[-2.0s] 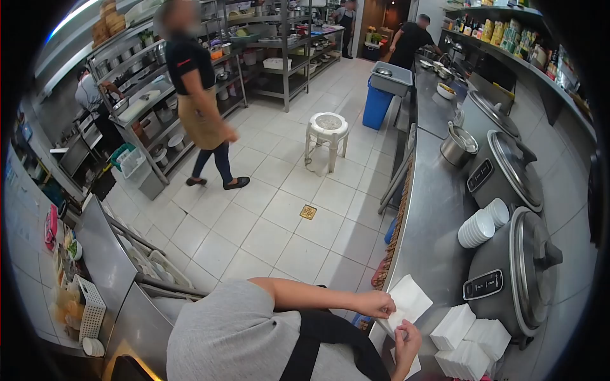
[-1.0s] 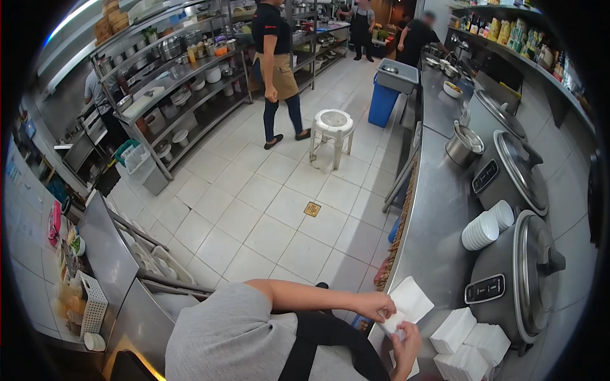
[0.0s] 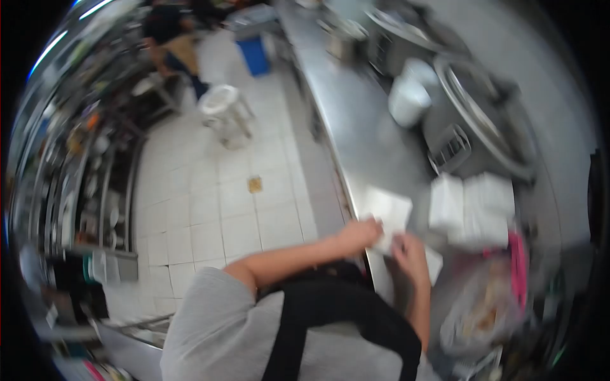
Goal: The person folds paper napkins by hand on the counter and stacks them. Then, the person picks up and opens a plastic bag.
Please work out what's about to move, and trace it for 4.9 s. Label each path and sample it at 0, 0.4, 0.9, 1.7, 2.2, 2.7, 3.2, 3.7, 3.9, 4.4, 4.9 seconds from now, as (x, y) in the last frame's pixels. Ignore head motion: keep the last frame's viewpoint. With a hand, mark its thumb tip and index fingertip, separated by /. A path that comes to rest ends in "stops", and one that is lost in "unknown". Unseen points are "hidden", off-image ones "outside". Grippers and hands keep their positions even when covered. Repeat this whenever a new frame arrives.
white paper napkin: (386, 217) (381, 221) (379, 225) (373, 229) (374, 228) (377, 235) (376, 235) (376, 233) (376, 232) (391, 231) (379, 235)
left hand: (369, 236)/(372, 233) (369, 234)/(367, 232) (364, 232)/(368, 223) (355, 237)/(358, 222) (356, 237)/(358, 224) (357, 243)/(357, 235) (360, 230)/(356, 221) (361, 228)/(357, 212) (361, 222)/(363, 209) (384, 240)/(391, 215) (369, 253)/(371, 218)
right hand: (393, 246)/(396, 236) (400, 254)/(405, 237) (392, 241)/(392, 240) (387, 243)/(394, 233) (389, 238)/(391, 234) (391, 251)/(395, 250) (393, 232)/(397, 231) (394, 227)/(397, 230) (395, 225)/(398, 228) (371, 239)/(387, 217) (379, 247)/(394, 228)

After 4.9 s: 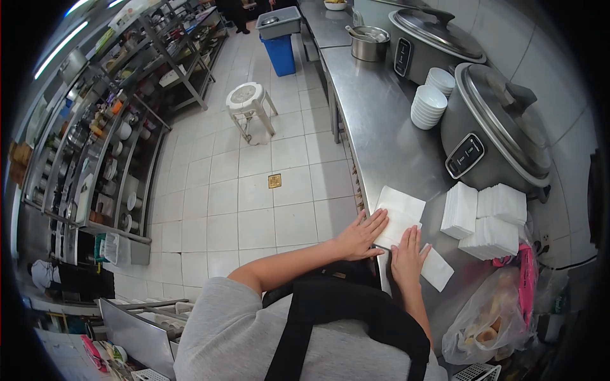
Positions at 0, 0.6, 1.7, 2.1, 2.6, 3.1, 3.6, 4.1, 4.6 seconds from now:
white paper napkin: (394, 231) (384, 233) (433, 267) (434, 267) (439, 267) stops
white paper napkin: hidden (420, 216) (420, 216) (420, 216) (401, 214) (393, 213) stops
left hand: (383, 249)/(387, 215) (386, 222)/(392, 224) (426, 252)/(437, 238) (425, 253)/(441, 235) (378, 242)/(389, 229) (380, 230)/(379, 230) (381, 231)/(383, 228) (381, 217)/(378, 198) (376, 215)/(379, 194)
right hand: (393, 245)/(410, 227) (393, 256)/(402, 233) (443, 278)/(456, 270) (441, 279)/(456, 269) (402, 247)/(405, 237) (406, 245)/(406, 243) (407, 245)/(406, 235) (408, 217)/(412, 218) (407, 214)/(413, 218)

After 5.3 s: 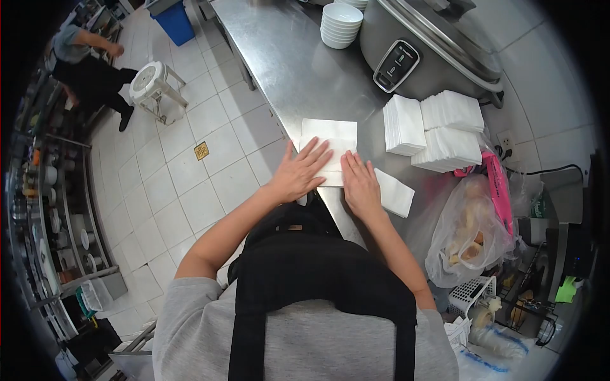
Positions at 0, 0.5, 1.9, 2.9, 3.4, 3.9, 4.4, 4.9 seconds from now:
white paper napkin: (334, 155) (329, 168) (393, 196) (399, 197) stops
left hand: (322, 176)/(331, 148) (319, 162)/(303, 132) (374, 209)/(396, 170) (320, 177)/(323, 167) (325, 165)/(321, 164) (326, 158)/(323, 155) (311, 147)/(304, 125) (314, 140)/(303, 111)
right hand: (344, 176)/(345, 155) (362, 181)/(358, 164) (394, 217)/(411, 177) (372, 180)/(374, 160) (371, 179)/(371, 159) (353, 167)/(347, 150) (349, 141)/(350, 139) (351, 135)/(358, 134)

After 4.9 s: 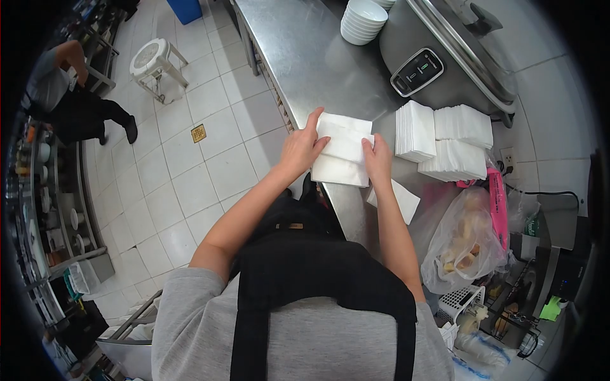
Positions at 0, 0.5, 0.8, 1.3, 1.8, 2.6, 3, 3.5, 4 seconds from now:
white paper napkin: (342, 142) (347, 142) (350, 143) (344, 150) (340, 163) (365, 173) (391, 197) (402, 198) (398, 199)
left hand: (327, 138)/(319, 107) (336, 136)/(342, 115) (353, 156)/(352, 127) (328, 171)/(338, 146) (326, 158)/(316, 128) (341, 186)/(345, 181) (355, 194)/(356, 191) (372, 180)/(371, 178) (386, 188)/(377, 179)
right hand: (364, 136)/(370, 136) (361, 138)/(369, 137) (366, 141)/(372, 140) (363, 167)/(370, 151) (376, 175)/(376, 159) (393, 169)/(395, 165) (409, 186)/(411, 177) (423, 202)/(426, 197) (419, 205)/(430, 199)

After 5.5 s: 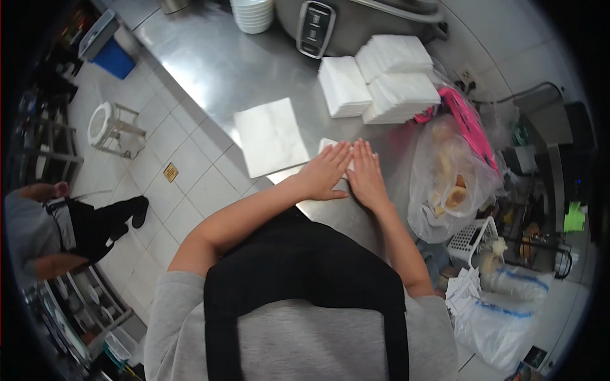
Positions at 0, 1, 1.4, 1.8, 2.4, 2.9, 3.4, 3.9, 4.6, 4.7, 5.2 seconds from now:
white paper napkin: (271, 137) (266, 135) (267, 134) (269, 135) (272, 137) (276, 134) (281, 129) (276, 138) (251, 142) (264, 145) (361, 146)
left hand: (347, 188)/(351, 150) (264, 165)/(262, 160) (269, 165)/(269, 157) (267, 154)/(264, 154) (251, 146)/(250, 135) (250, 136)/(233, 109) (269, 132)/(269, 110) (276, 161)/(279, 129) (227, 149)/(248, 140) (248, 150)/(258, 142) (333, 138)/(336, 124)
right hand: (347, 168)/(356, 141) (313, 152)/(306, 136) (320, 148)/(312, 134) (323, 152)/(315, 136) (288, 134)/(288, 130) (292, 121)/(302, 124) (291, 119)/(299, 122) (280, 165)/(284, 134) (281, 163)/(268, 153) (298, 166)/(286, 155) (376, 153)/(390, 126)

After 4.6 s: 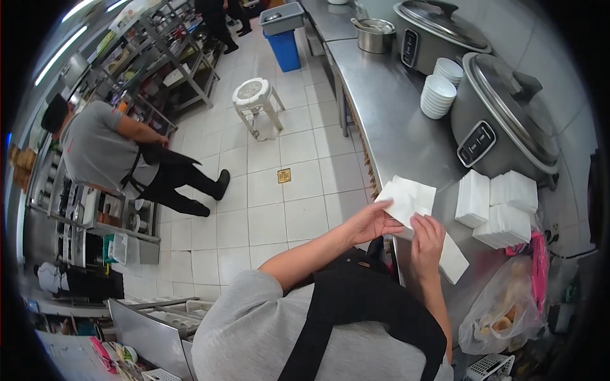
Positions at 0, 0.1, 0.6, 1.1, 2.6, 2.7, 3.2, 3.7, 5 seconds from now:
white paper napkin: (404, 203) (410, 211) (467, 250) (452, 256) (457, 259) stops
white paper napkin: hidden hidden (416, 205) (416, 205) (407, 202) (406, 201) (406, 198) (406, 192) (408, 193)
left hand: (390, 197)/(403, 200) (399, 207)/(406, 206) (455, 234)/(461, 225) (438, 242)/(448, 229) (403, 220)/(403, 216) (404, 215)/(407, 209) (394, 205)/(395, 193) (393, 187)/(388, 164) (418, 210)/(420, 184)
right hand: (417, 231)/(415, 218) (426, 240)/(424, 227) (474, 260)/(491, 245) (460, 264)/(480, 253) (434, 233)/(435, 217) (431, 232)/(433, 213) (423, 203)/(421, 202) (424, 188)/(428, 193) (425, 186)/(428, 190)

